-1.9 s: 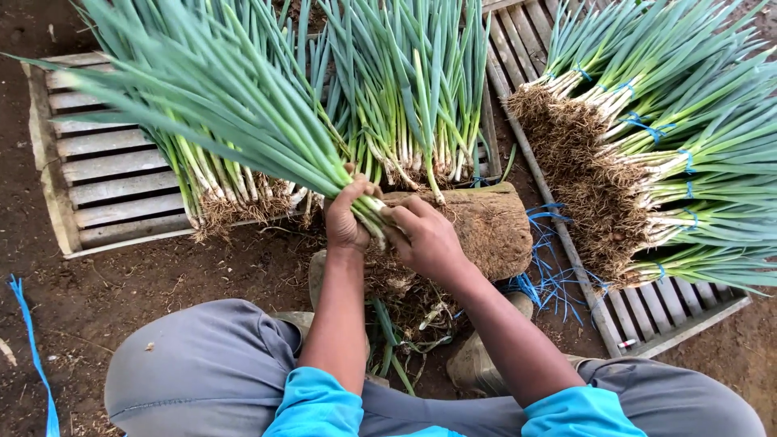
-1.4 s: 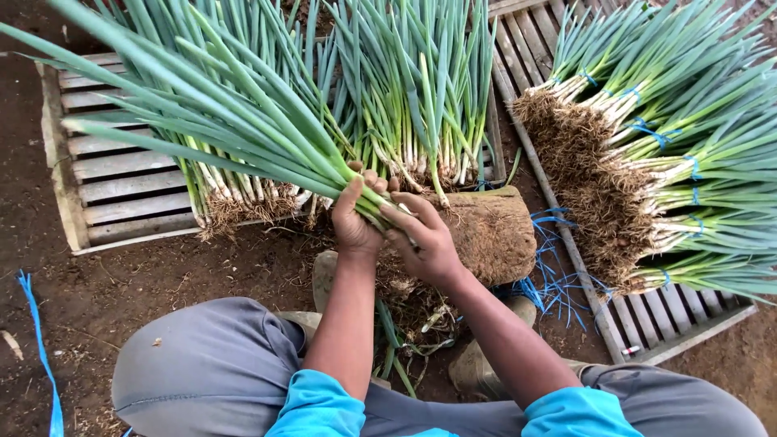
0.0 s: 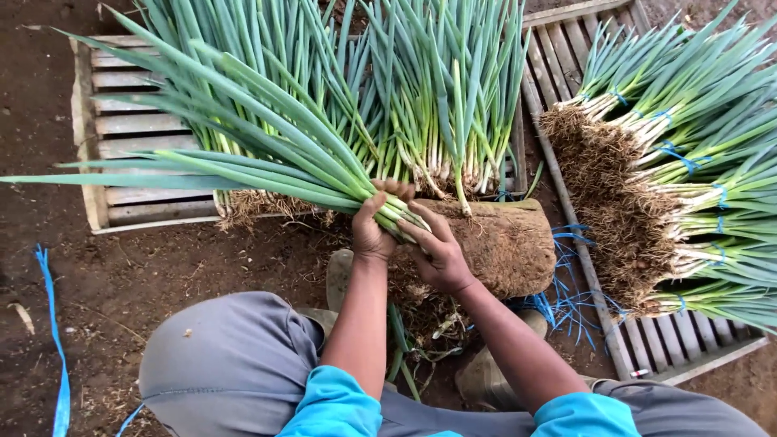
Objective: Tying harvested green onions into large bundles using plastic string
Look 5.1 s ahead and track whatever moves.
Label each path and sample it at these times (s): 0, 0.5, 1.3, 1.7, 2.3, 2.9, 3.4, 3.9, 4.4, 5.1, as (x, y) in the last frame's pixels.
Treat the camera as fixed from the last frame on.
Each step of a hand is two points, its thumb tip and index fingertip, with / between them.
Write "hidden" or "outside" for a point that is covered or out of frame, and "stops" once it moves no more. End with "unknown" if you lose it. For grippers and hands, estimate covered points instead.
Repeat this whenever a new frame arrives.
bunch of green onions: (297, 160) (229, 160) (179, 197) (181, 206) (214, 183) (249, 166) (258, 160) (287, 142) (370, 142) (358, 151)
small handful of green onions: hidden hidden hidden hidden hidden (436, 97) (436, 96) (444, 110) (456, 128) hidden
single green onion with cut leaf: (459, 121) (459, 121) (459, 121) (459, 121) (459, 121) (459, 121) (459, 121) (460, 121) (468, 137) (460, 140)
left hand: (382, 193)/(374, 181) (318, 189)/(306, 178) (274, 203)/(262, 201) (275, 203)/(263, 203) (299, 191)/(289, 189) (334, 181)/(324, 180) (344, 182)/(333, 180) (370, 184)/(363, 182) (406, 196)/(421, 198) (416, 220)/(415, 206)
right hand: (403, 246)/(398, 223) (427, 181)/(431, 168) (330, 177)/(340, 170) (338, 173)/(346, 161) (407, 162)/(427, 147) (423, 155)/(430, 149) (415, 163)/(427, 161) (454, 202)/(455, 202) (460, 242)/(459, 237) (456, 242)/(454, 238)

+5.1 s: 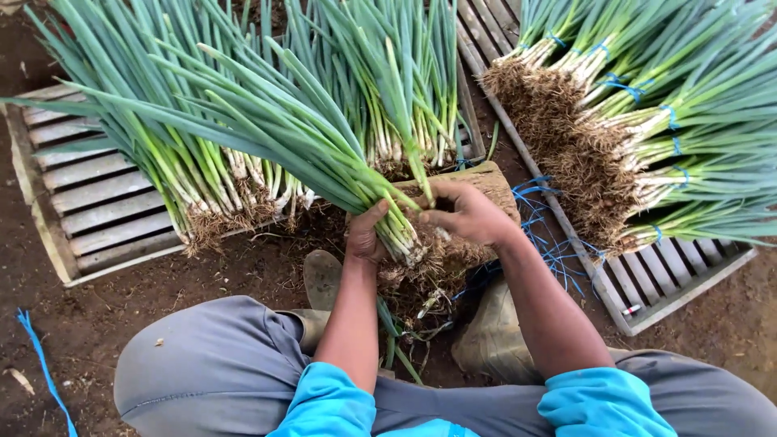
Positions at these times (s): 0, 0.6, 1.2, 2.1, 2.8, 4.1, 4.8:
bunch of green onions: (313, 148) (280, 162) (288, 146) (304, 138) (306, 139) (274, 156) (275, 142)
single green onion with cut leaf: (402, 115) (397, 99) stops
left hand: (385, 203)/(382, 190) (358, 203)/(354, 198) (361, 190)/(358, 184) (368, 190)/(380, 178) (379, 197)/(375, 178) (334, 188)/(355, 170) (341, 182)/(350, 180)
right hand: (420, 216)/(418, 213) (410, 134)/(407, 129) (385, 212)/(384, 209) (383, 218)/(386, 216) (384, 217)/(390, 211) (385, 220)/(378, 197) (387, 224)/(384, 216)

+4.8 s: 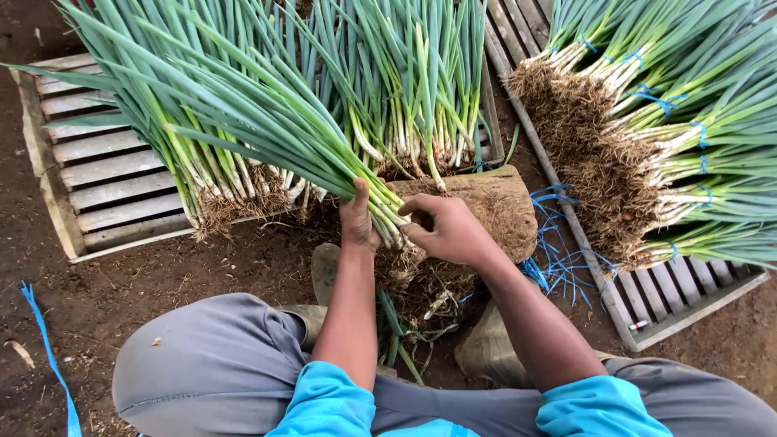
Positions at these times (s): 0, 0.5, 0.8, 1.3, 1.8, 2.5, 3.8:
bunch of green onions: (297, 136) (299, 149) (302, 152) (309, 158) (303, 153) (321, 141) (366, 133)
single green onion: (325, 152) (346, 89) (382, 14) outside hidden hidden hidden
left hand: (360, 180)/(368, 178) (384, 190)/(372, 185) (379, 191)/(373, 181) (384, 196)/(387, 193) (377, 187)/(375, 182) (378, 176)/(388, 169) (459, 183)/(444, 167)
right hand: (407, 227)/(404, 218) (465, 168)/(447, 152) (466, 105)/(454, 92) outside (403, 195)/(405, 168) (410, 234)/(406, 191) (556, 220)/(507, 182)

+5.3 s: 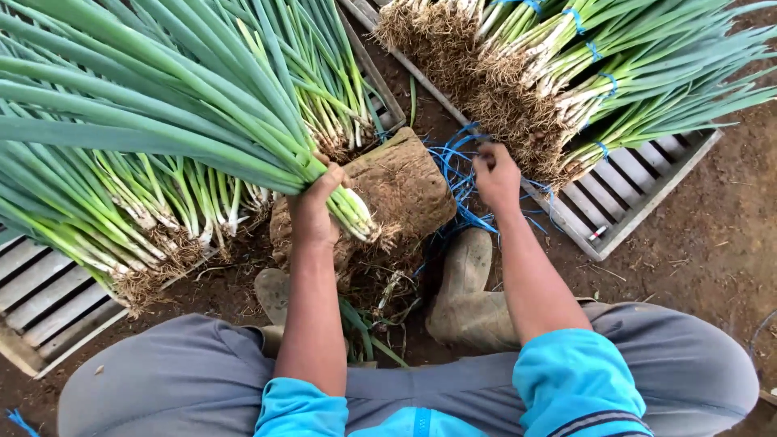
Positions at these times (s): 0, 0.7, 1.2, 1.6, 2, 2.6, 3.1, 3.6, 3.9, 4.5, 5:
bunch of green onions: (237, 121) (241, 125) (235, 125) (235, 120) (226, 125) (244, 120) (247, 126) (296, 125) (309, 140) (343, 141) (357, 157)
blue plastic string: hidden hidden hidden hidden (487, 177) (453, 88) (349, 185) (372, 200) (370, 207) (327, 234) (316, 223)
left hand: (341, 166)/(324, 160) (342, 176)/(330, 167) (334, 176)/(319, 167) (331, 175)/(316, 167) (326, 177)/(310, 169) (351, 181)/(337, 177) (348, 191)/(334, 182) (364, 194)/(349, 195) (368, 193)/(355, 203) (365, 190)/(364, 201) (370, 219)/(363, 210)
right hand: (473, 160)/(476, 156) (476, 167)/(474, 162) (490, 197)/(492, 196) (486, 185)/(492, 174) (483, 182)/(489, 179) (472, 97)/(471, 99) (359, 185)/(363, 180) (361, 213)/(364, 209) (362, 219)/(366, 215) (370, 205)/(377, 208) (385, 201)/(393, 203)

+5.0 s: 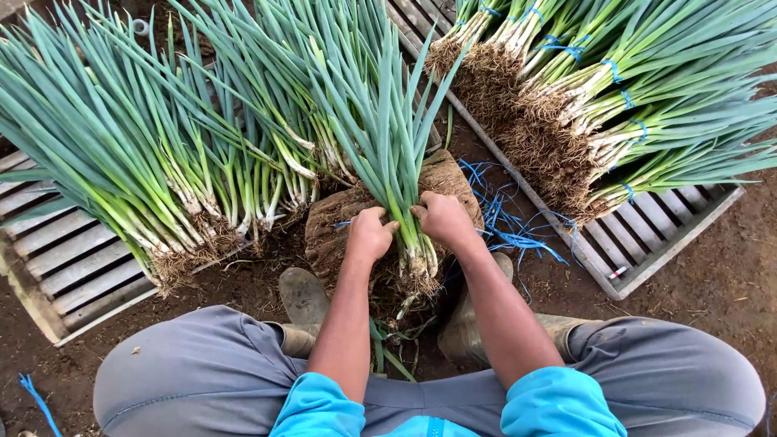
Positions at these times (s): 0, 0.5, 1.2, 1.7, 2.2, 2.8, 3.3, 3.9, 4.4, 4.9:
blue plastic string: (346, 225) (359, 205) (377, 203) (396, 208) (387, 208) (395, 216) (408, 214) stops
left hand: (396, 227)/(389, 217) (393, 219)/(396, 214) (408, 217)/(412, 208) (406, 209)/(408, 212) (397, 206)/(400, 208) (399, 206)/(402, 209) (394, 215)/(391, 218) (381, 218)/(385, 219) (380, 220)/(387, 221) (385, 215)/(388, 221)
right hand: (413, 211)/(419, 213) (414, 213)/(421, 214) (407, 218)/(412, 219) (398, 209)/(399, 207) (404, 231)/(403, 214) (406, 221)/(409, 217) (422, 205)/(425, 201) (435, 197)/(439, 196) (435, 197)/(437, 193) (436, 201)/(432, 204)

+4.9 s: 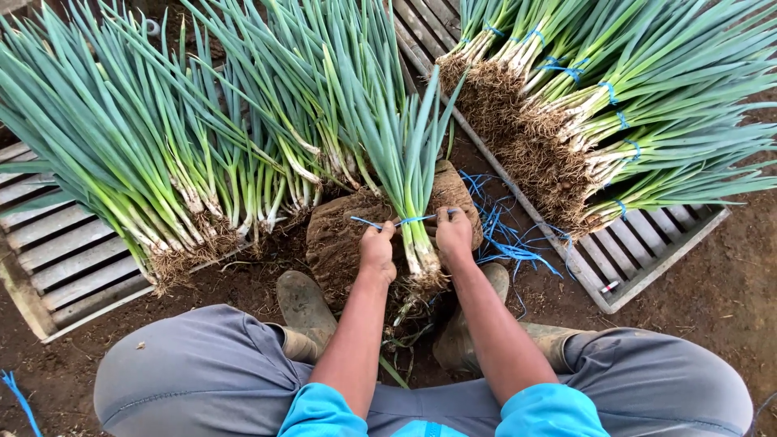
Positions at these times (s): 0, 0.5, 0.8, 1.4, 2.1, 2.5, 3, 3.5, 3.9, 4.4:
bunch of green onions: (404, 172) (398, 170) (398, 173) (420, 173) (414, 151) (398, 155) (402, 161) (402, 163) (409, 165) (402, 160)
blue plastic string: (412, 220) (403, 215) (402, 219) (411, 227) (404, 212) (393, 212) (388, 222) (395, 223) (406, 219) (403, 216)
left hand: (388, 220)/(390, 226) (378, 222)/(380, 226) (388, 221)/(388, 229) (394, 218)/(397, 224) (391, 204)/(392, 211) (383, 206)/(382, 205) (397, 217)/(394, 217) (404, 217)/(401, 217) (403, 223)/(401, 216) (397, 216)/(391, 210)
right hand: (439, 208)/(434, 210) (431, 211)/(429, 212) (414, 214)/(417, 214) (422, 234)/(424, 223) (426, 192)/(419, 190) (406, 205)/(400, 200) (402, 225)/(403, 211) (411, 221)/(406, 218) (413, 220)/(416, 215) (410, 217)/(414, 215)

